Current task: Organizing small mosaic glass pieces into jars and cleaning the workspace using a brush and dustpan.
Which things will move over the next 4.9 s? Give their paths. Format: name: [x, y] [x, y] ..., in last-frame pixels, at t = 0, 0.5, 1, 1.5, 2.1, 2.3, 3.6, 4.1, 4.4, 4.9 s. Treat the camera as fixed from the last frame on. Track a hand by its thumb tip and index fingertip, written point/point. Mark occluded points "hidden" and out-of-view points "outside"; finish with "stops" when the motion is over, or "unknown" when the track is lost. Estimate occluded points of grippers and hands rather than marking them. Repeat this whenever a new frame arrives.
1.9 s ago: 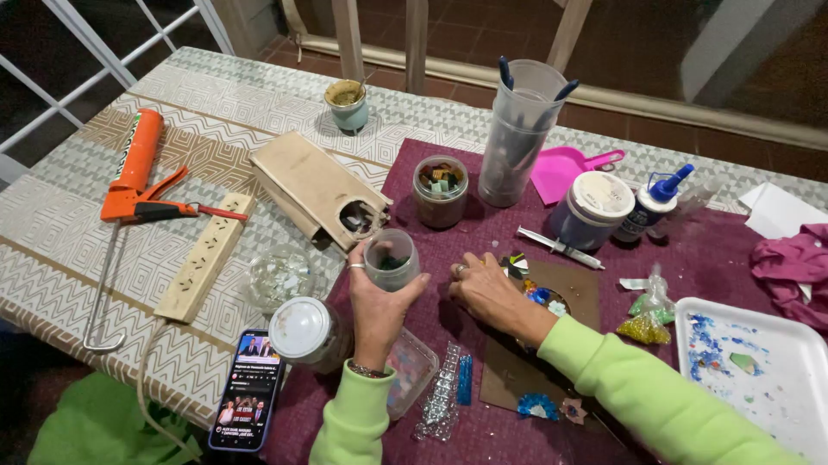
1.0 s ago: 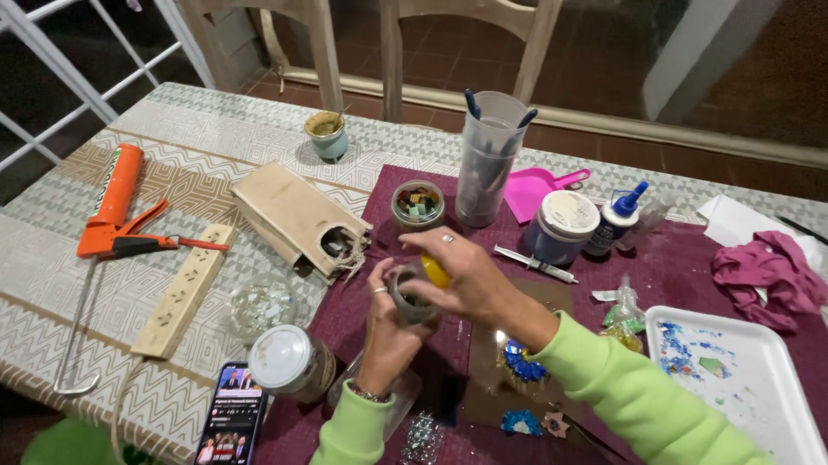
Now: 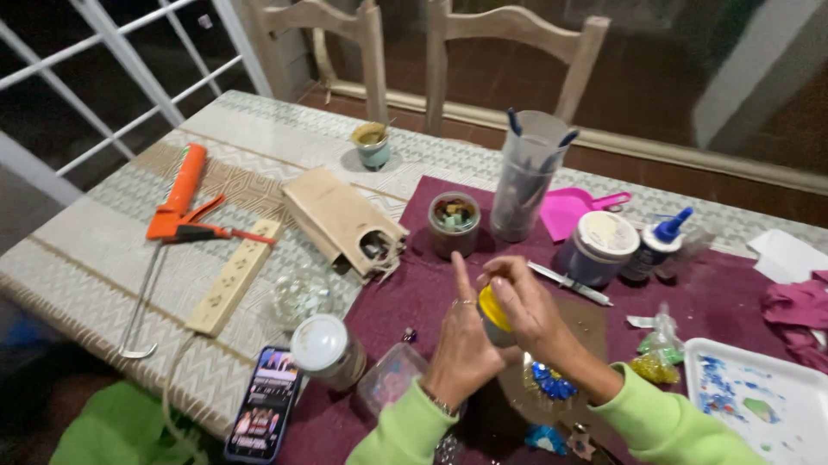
small clear plastic jar of glass pieces: [499, 323] [438, 269] stops
yellow jar lid: [493, 307] [436, 258] [437, 253] stops
glass jar with white lid: [329, 351] [329, 351] [329, 351] [361, 281] [396, 267] stops
square clear plastic box: [392, 380] [392, 380] [392, 380] [392, 380] [398, 388] [407, 377] [366, 351] stops
silver rhinestone strip: [448, 448] [448, 448] [448, 448] [448, 448] [448, 448] [448, 448] [448, 448] [464, 400] [459, 392] [440, 372]
blue rhinestone strip: [479, 412] [479, 412] [479, 412] [479, 412] [479, 412] [479, 412] [479, 412] [488, 405] [486, 404] [468, 384]
left hand: [518, 337]/[444, 253] [444, 288]/[400, 235] [362, 356]/[310, 302] [389, 296]/[341, 241] [414, 330]/[351, 258] [429, 438]/[399, 335] [429, 412]/[408, 360] [470, 447]/[467, 407] [459, 428]/[455, 397] [443, 402]/[437, 374]
right hand: [491, 289]/[480, 278] [431, 288]/[440, 237] [439, 296]/[459, 234] [447, 339]/[445, 329] [426, 381]/[443, 386] [424, 381]/[434, 381] [463, 337]/[452, 322] [493, 441]/[489, 393] [486, 432]/[485, 369] [466, 410]/[470, 344]

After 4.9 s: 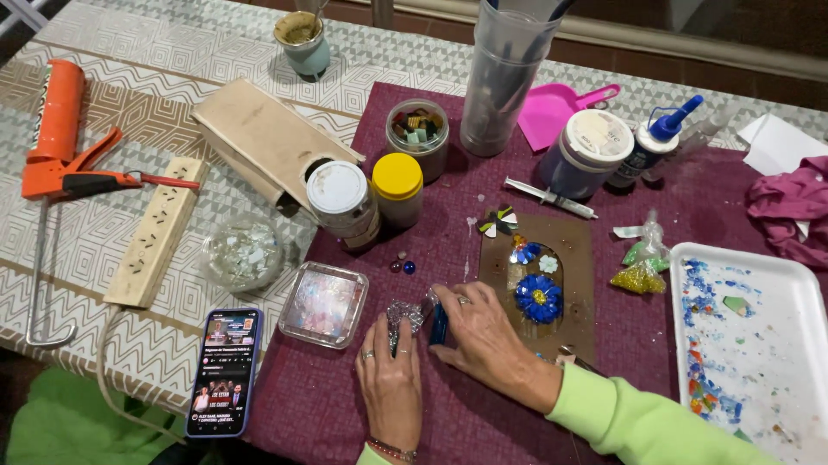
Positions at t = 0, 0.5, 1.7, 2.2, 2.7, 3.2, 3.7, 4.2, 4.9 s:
silver rhinestone strip: [406, 320] [402, 320] [432, 308] stops
blue rhinestone strip: [439, 324] [426, 311] stops
small bag of yellow beads: [639, 278] [639, 278] [639, 278] [641, 280] [404, 269] [392, 249] hidden hidden [383, 259]
small bag of green beads: [647, 252] [647, 252] [647, 252] [641, 241] [647, 232] [422, 245] [434, 247] stops
small white needle packet: [627, 231] [627, 231] [627, 231] [627, 231] [627, 231] [627, 231] [627, 231] [627, 231] [649, 237]
left hand: [413, 347]/[404, 320] [408, 364]/[380, 326] [623, 328]/[647, 308] [642, 273]/[636, 245] [419, 272]/[389, 236] [396, 257]/[375, 237] [541, 319]/[556, 293] [689, 360]/[654, 307] [641, 251]/[635, 248]
right hand: [438, 353]/[437, 285] [444, 340]/[444, 264] [822, 399]/[823, 387] [646, 252]/[654, 215] [639, 239]/[657, 214] [428, 239]/[439, 223] [620, 263]/[614, 245] outside [698, 216]/[702, 211]

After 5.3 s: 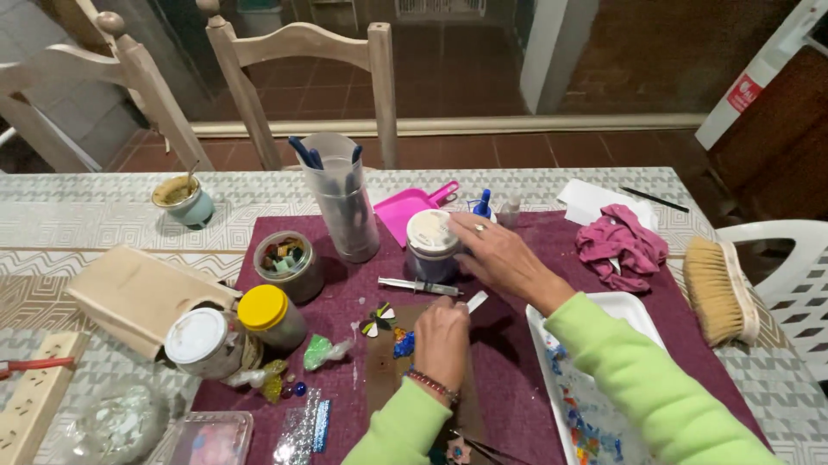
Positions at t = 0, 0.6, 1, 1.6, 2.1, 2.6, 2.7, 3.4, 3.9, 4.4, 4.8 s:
small white needle packet: [475, 302] [449, 289] [450, 297] [477, 267] [527, 280] [547, 286] [555, 296] [541, 329] [531, 337] [541, 330] [549, 334]
plastic syringe: [419, 285] [419, 285] [419, 285] [419, 285] [408, 281] [424, 305] [502, 308] [507, 366] [510, 367] [511, 368] [523, 369]
left hand: [460, 316]/[460, 318] [441, 309]/[449, 301] [443, 297]/[456, 288] [465, 283]/[466, 278] [458, 295]/[457, 293] [482, 300]/[494, 277] [500, 322]/[502, 301] [515, 379]/[516, 352] [516, 384]/[520, 354] [516, 383]/[523, 356] [527, 388]/[527, 354]
right hand: [461, 260]/[451, 222] [456, 291]/[446, 256] [451, 308]/[444, 275] [487, 276]/[481, 258] [529, 278]/[524, 279] [559, 286]/[553, 290] [567, 296]/[554, 298] [552, 322]/[534, 330] [550, 323]/[535, 332] [548, 331]/[531, 333] [554, 341]/[535, 344]

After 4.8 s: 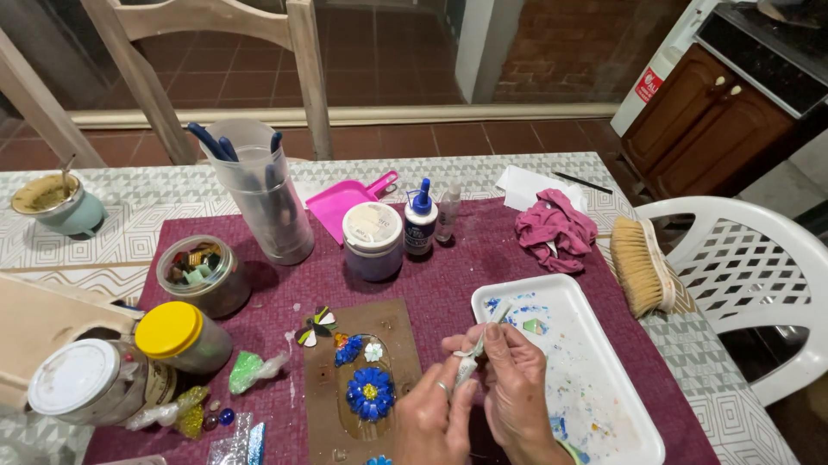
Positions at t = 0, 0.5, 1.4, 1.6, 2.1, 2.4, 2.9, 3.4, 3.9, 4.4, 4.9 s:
small white needle packet: [489, 327] [475, 301] [518, 331] [517, 327] [522, 327] [513, 324] hidden hidden hidden hidden hidden
plastic syringe: [466, 368] [432, 370] [307, 297] [311, 295] [299, 277] stops
blue tub with white lid: [373, 240] [373, 240] [373, 240] [373, 240] [365, 234] [342, 229] stops
glue bottle with blue nozzle: [419, 221] [419, 221] [419, 221] [419, 221] [419, 221] [419, 221] [423, 206] [366, 143] [373, 184] [331, 178] [328, 186]
small clear spray bottle: [448, 214] [448, 214] [448, 214] [448, 214] [448, 214] [448, 214] [450, 201] [472, 154] [426, 185] [362, 189] hidden
pink dustpan: [342, 204] [342, 204] [342, 204] [342, 204] [342, 204] [350, 193] [330, 165] stops
left hand: [472, 385]/[469, 350] [446, 368]/[427, 316] [329, 300]/[343, 289] [328, 292]/[332, 277] [386, 249]/[357, 201] [369, 250]/[337, 203] [444, 231]/[385, 176] [383, 156]/[309, 94] [382, 197]/[336, 140] [350, 188]/[302, 150] [379, 233]/[372, 162]
right hand: [495, 333]/[476, 338] [460, 351]/[452, 320] [534, 322]/[520, 308] [533, 319]/[518, 307] [538, 316]/[523, 301] [526, 312]/[512, 301] [446, 229]/[471, 181] [458, 163]/[477, 148] [420, 193]/[432, 174] [360, 207]/[364, 181] [448, 193]/[443, 159]

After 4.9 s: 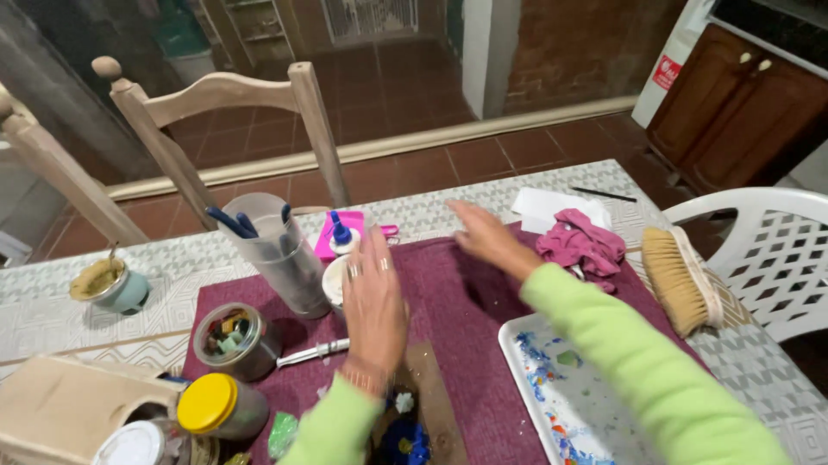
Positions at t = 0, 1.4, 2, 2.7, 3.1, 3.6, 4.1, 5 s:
wooden hand brush: [681, 279] [473, 238] [451, 225] [431, 236] [469, 221] [441, 247] [422, 228] [465, 261]
left hand: [389, 294]/[372, 227] [539, 441]/[528, 434] [380, 368]/[378, 356] [405, 334]/[395, 304] [399, 327]/[397, 310] [395, 330]/[395, 309] stops
right hand: [457, 234]/[448, 201] [499, 254]/[482, 213] [474, 228]/[448, 212] [457, 233]/[431, 218] [491, 227]/[469, 216] [462, 247]/[442, 229] [447, 231]/[435, 218] [483, 246]/[460, 239]

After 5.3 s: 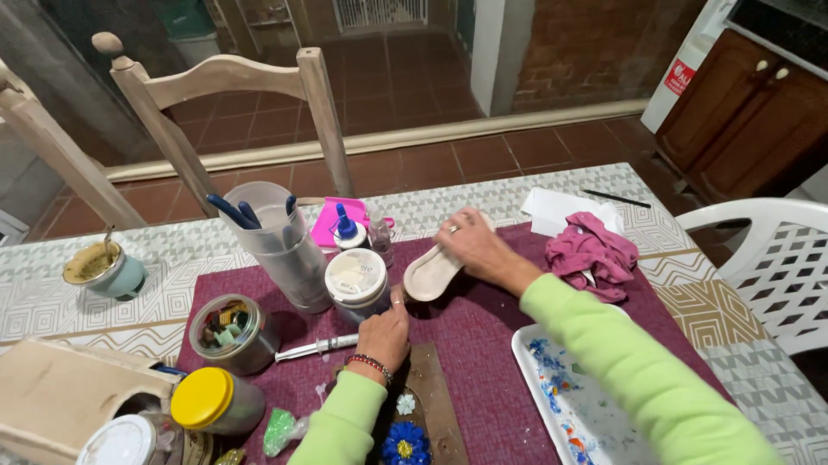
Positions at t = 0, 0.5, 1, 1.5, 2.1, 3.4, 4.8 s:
wooden hand brush: [444, 262] [460, 267] [474, 269] [461, 283] [462, 283] [496, 269] [475, 264]
left hand: [396, 328]/[392, 285] [393, 330]/[390, 288] [393, 333]/[393, 289] [394, 334]/[393, 288] [393, 332]/[393, 291] [407, 330]/[413, 300] [429, 257]/[394, 225]
right hand: [459, 251]/[445, 237] [463, 253]/[452, 247] [471, 257]/[460, 254] [457, 272]/[450, 268] [464, 272]/[458, 268] [520, 255]/[496, 251] [495, 257]/[482, 242]

